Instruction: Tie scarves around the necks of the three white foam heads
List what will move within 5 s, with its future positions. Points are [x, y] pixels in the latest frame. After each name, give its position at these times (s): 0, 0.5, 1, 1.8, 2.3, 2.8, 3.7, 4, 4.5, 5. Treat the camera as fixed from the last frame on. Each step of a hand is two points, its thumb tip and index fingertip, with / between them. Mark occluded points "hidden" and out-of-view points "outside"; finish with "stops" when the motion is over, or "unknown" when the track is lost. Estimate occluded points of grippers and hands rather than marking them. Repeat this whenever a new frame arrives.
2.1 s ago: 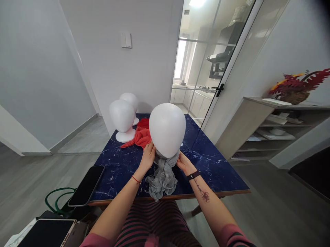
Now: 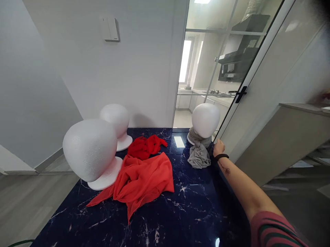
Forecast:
white foam head: [93, 152] [93, 152] [93, 152] [92, 154] [94, 152] [101, 163] [122, 192] [126, 195] [129, 195] [126, 197]
coral red scarf: [140, 180] [140, 180] [140, 180] [144, 209] [142, 211] [178, 188] [186, 185] [187, 186] stops
right hand: [216, 138]/[216, 138] [171, 228]/[165, 212] outside/[142, 236] [141, 240]/[136, 221] [141, 244]/[141, 233] [172, 204]/[170, 197] [178, 199]/[177, 187] [179, 198]/[178, 188] [184, 205]/[189, 187] [181, 204]/[179, 191]

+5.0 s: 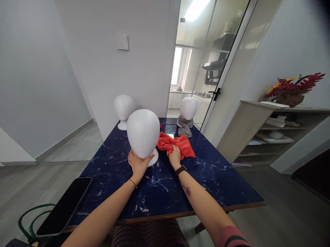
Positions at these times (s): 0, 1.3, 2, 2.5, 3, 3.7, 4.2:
coral red scarf: [176, 145] [174, 151] [177, 159] [174, 158] [157, 175] [173, 174] [176, 174]
left hand: [152, 155]/[134, 147] [178, 169]/[176, 162] [178, 183]/[178, 182] [171, 173]/[168, 167] [129, 192]/[122, 183] [85, 211]/[81, 223] [146, 206]/[147, 193]
right hand: [171, 151]/[170, 146] [177, 158]/[173, 166] [189, 139]/[187, 140] [178, 144]/[181, 139] [204, 138]/[197, 143] [215, 140]/[206, 141] [223, 151]/[215, 150]

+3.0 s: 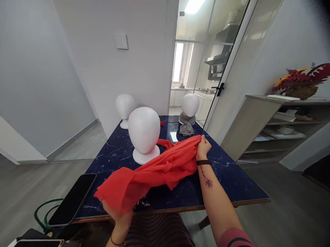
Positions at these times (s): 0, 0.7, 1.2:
coral red scarf: [157, 172] [175, 171] [176, 171]
left hand: [130, 188]/[124, 180] [89, 205]/[86, 216] [147, 201]/[148, 189]
right hand: [205, 135]/[198, 140] [217, 136]/[207, 138] [224, 147]/[216, 147]

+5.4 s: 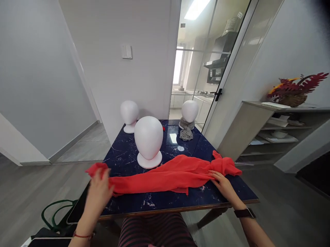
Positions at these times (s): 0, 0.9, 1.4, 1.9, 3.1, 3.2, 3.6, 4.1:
coral red scarf: [168, 176] [196, 190] [196, 187] [176, 171] [172, 178] [170, 181] [167, 178] [164, 176]
right hand: [211, 178]/[207, 175] [245, 130]/[235, 131] [216, 136]/[207, 136] [221, 132]/[222, 135] [233, 145]/[232, 145] [225, 147]/[224, 146] [220, 175]/[212, 168] [197, 160]/[190, 158]

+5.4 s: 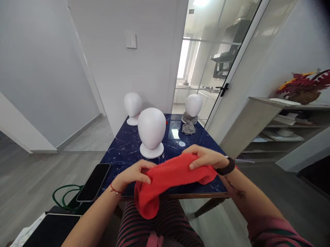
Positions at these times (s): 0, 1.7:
coral red scarf: [171, 174] [175, 135]
left hand: [153, 181]/[158, 177] [126, 121]/[129, 117]
right hand: [190, 169]/[183, 165] [169, 108]/[171, 113]

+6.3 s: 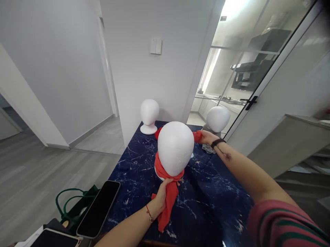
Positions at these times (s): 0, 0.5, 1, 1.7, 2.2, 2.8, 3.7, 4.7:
coral red scarf: [168, 184] [176, 181] [173, 186] [171, 187] [170, 186] [173, 180] stops
right hand: [194, 130]/[193, 129] [209, 205]/[204, 204] [167, 205]/[164, 213] [163, 201]/[164, 201] unknown

